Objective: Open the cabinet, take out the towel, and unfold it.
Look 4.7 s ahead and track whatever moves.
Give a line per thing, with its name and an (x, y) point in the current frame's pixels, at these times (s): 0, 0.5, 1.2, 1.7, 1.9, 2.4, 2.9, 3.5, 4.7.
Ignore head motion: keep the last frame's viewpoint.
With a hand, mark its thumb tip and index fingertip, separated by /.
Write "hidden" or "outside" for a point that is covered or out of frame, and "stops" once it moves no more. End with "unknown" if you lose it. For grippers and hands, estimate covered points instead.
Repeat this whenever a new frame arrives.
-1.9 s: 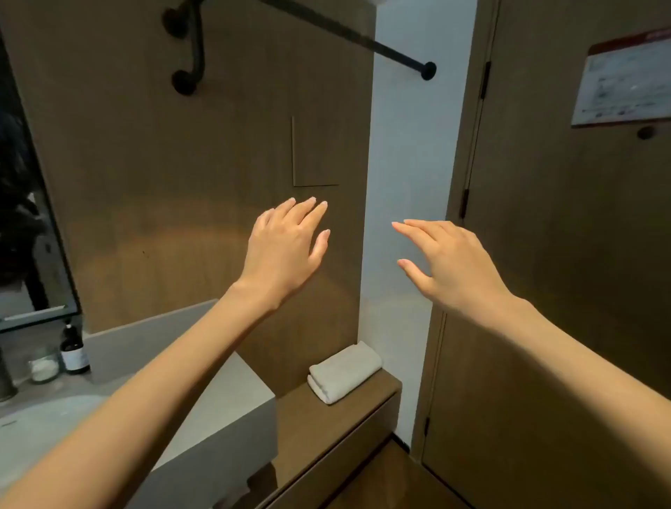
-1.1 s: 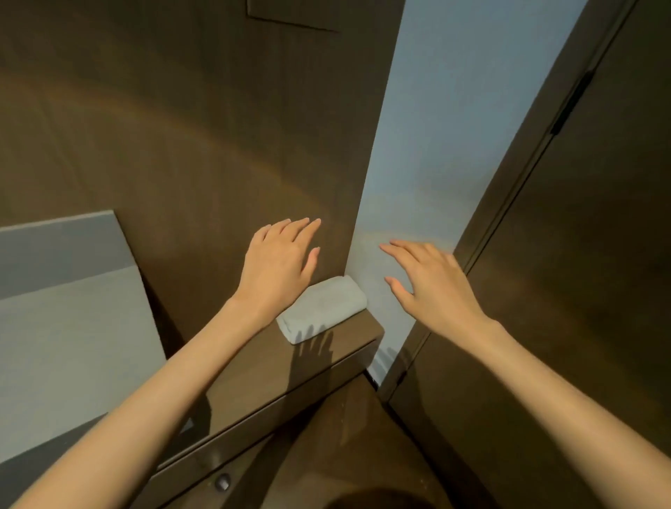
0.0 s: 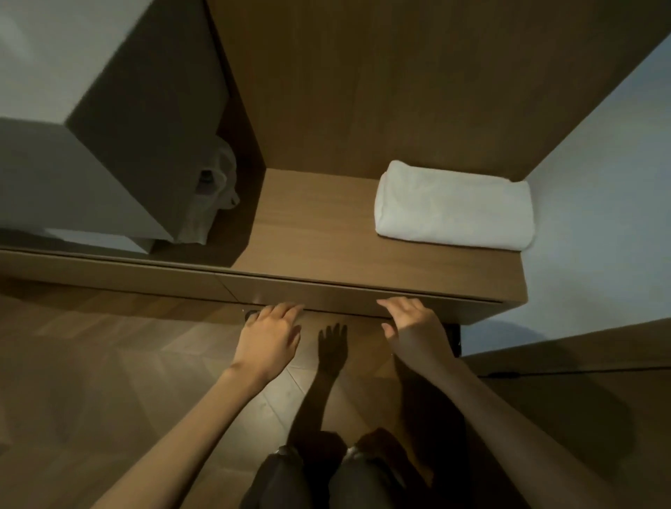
wooden drop-down cabinet door: (360, 300) (347, 298) (338, 323) (349, 341) (350, 336) (348, 339) (346, 341) (342, 340) (350, 341)
white hand towel: hidden hidden (363, 286) (363, 286) (363, 286) (363, 286) (365, 280) (354, 322) (347, 305)
left hand: (300, 324)/(304, 299) (311, 302)/(313, 283) (301, 341)/(308, 329) (282, 384)/(305, 359) (283, 390)/(306, 361) (312, 348)/(300, 325) (311, 355)/(299, 325) (310, 354)/(300, 323) (338, 260)/(336, 241)
right hand: (384, 324)/(379, 300) (365, 309)/(363, 288) (354, 344)/(349, 331) (352, 382)/(337, 365) (358, 391)/(344, 373) (335, 336)/(329, 325) (347, 297)/(352, 283) (356, 344)/(358, 344) (363, 287)/(374, 247)

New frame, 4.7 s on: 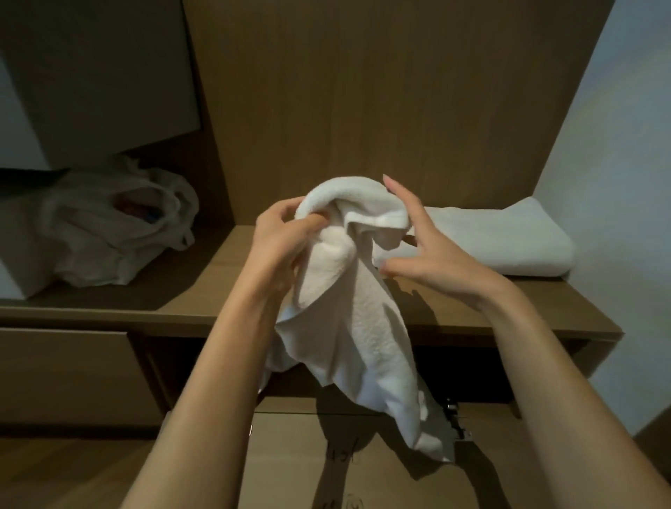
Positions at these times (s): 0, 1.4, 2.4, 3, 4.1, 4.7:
white hand towel: (346, 304) (348, 215) hidden hidden hidden outside
left hand: (325, 222)/(320, 200) (333, 188)/(327, 178) unknown
right hand: (371, 263)/(379, 182) (413, 180)/(434, 148) unknown

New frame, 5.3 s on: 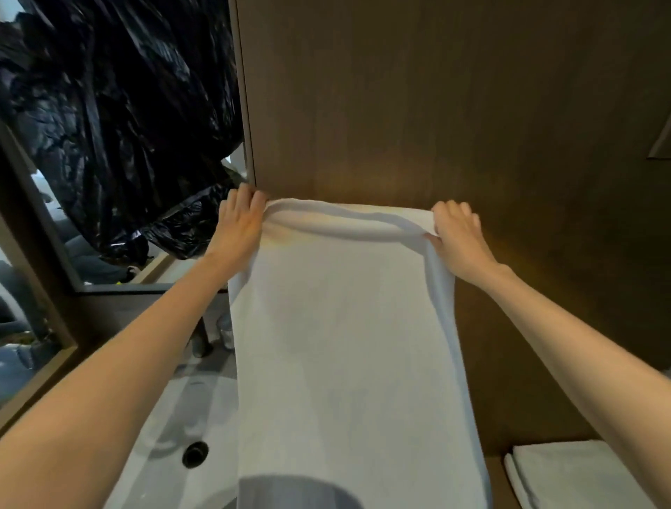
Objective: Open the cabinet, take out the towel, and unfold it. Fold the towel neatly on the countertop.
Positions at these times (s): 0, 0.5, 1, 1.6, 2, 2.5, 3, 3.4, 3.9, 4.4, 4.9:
white hand towel: (351, 362) (346, 422) outside (355, 505) (352, 479) (357, 455) outside outside outside outside outside
left hand: (243, 221)/(255, 206) (261, 291)/(271, 283) outside outside/(301, 493) (275, 470)/(298, 449) (257, 329)/(276, 312) (257, 469)/(286, 436) outside outside outside outside
right hand: (431, 231)/(430, 220) (429, 302)/(432, 301) (446, 507)/(451, 503) outside/(398, 489) (415, 467)/(395, 455) (420, 321)/(412, 311) (467, 426)/(450, 418) outside outside outside outside

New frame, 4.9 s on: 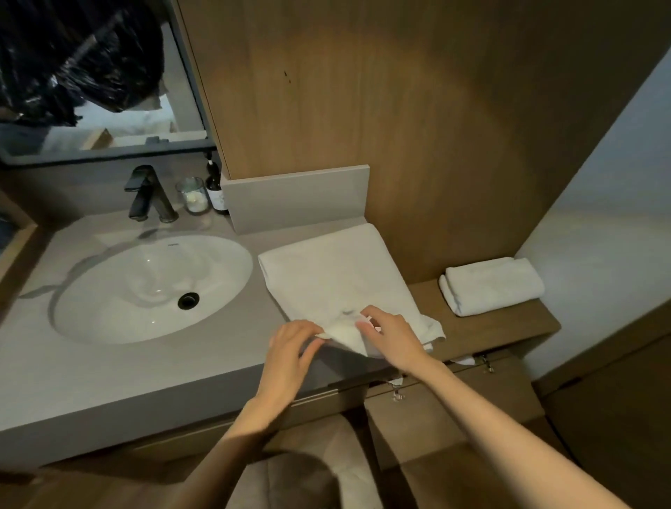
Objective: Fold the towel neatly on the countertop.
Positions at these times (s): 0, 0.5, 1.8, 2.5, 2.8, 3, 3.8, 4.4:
white hand towel: (338, 285) (482, 295) (627, 369) (483, 391) (416, 385) (382, 359) (320, 297) (319, 285)
left hand: (322, 336)/(326, 334) (463, 273)/(467, 272) (491, 356)/(472, 360) (340, 359)/(364, 320) (267, 371)/(283, 338) (239, 344)/(252, 314) (213, 234)/(229, 214) (239, 236)/(247, 228)
right hand: (358, 320)/(356, 318) (526, 229)/(515, 236) outside (600, 301)/(582, 288) (521, 299)/(506, 289) (483, 277)/(472, 271) (401, 197)/(397, 197) (374, 212)/(371, 216)

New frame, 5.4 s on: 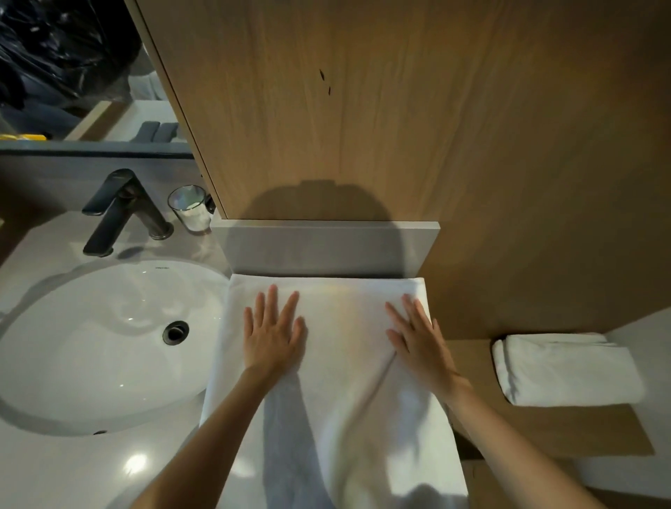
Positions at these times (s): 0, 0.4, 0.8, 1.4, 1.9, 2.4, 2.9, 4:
white hand towel: (335, 394) (330, 411) (323, 412) (325, 415) (320, 416) (329, 416) (324, 402) (328, 406)
left hand: (298, 318)/(293, 291) (328, 361)/(327, 330) (327, 365)/(327, 333) (327, 364)/(328, 331) (325, 369)/(328, 334) (306, 365)/(310, 332) (312, 336)/(308, 303) (294, 397)/(297, 361)
right hand: (390, 329)/(388, 304) (426, 384)/(433, 376) (439, 408)/(450, 421) (441, 437)/(464, 436) (444, 445)/(444, 407) (379, 381)/(381, 351) (330, 344)/(334, 324) (354, 403)/(353, 369)

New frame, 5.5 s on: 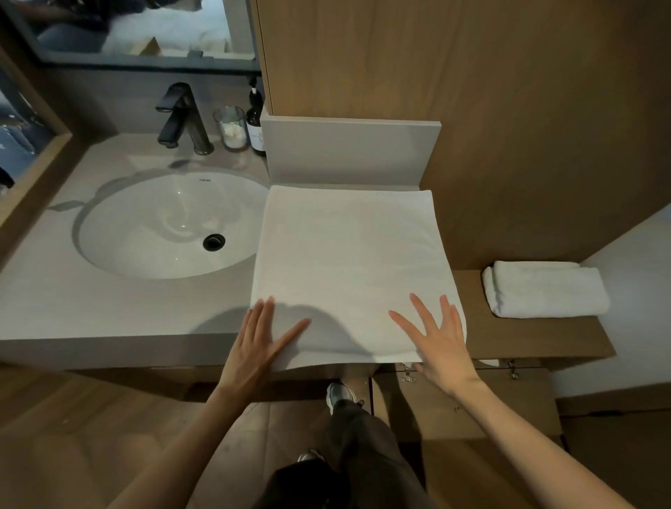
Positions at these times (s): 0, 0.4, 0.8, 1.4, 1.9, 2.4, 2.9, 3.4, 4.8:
white hand towel: (354, 273) (353, 275) (353, 282) (370, 275) (549, 344) (566, 424) (422, 358) (362, 273) (350, 269)
left hand: (286, 368)/(302, 316) (272, 381)/(284, 334) (287, 350)/(284, 340) (407, 300)/(394, 291) (432, 319)/(405, 327) (374, 350)/(369, 350) (282, 307)/(277, 328) (249, 183)/(246, 186) (248, 222)/(253, 241)
right hand: (425, 369)/(396, 309) (424, 352)/(398, 305) (358, 373)/(359, 319) (396, 317)/(398, 300) outside outside (557, 302)/(556, 306) (489, 208)/(492, 201) (433, 238)/(439, 232)

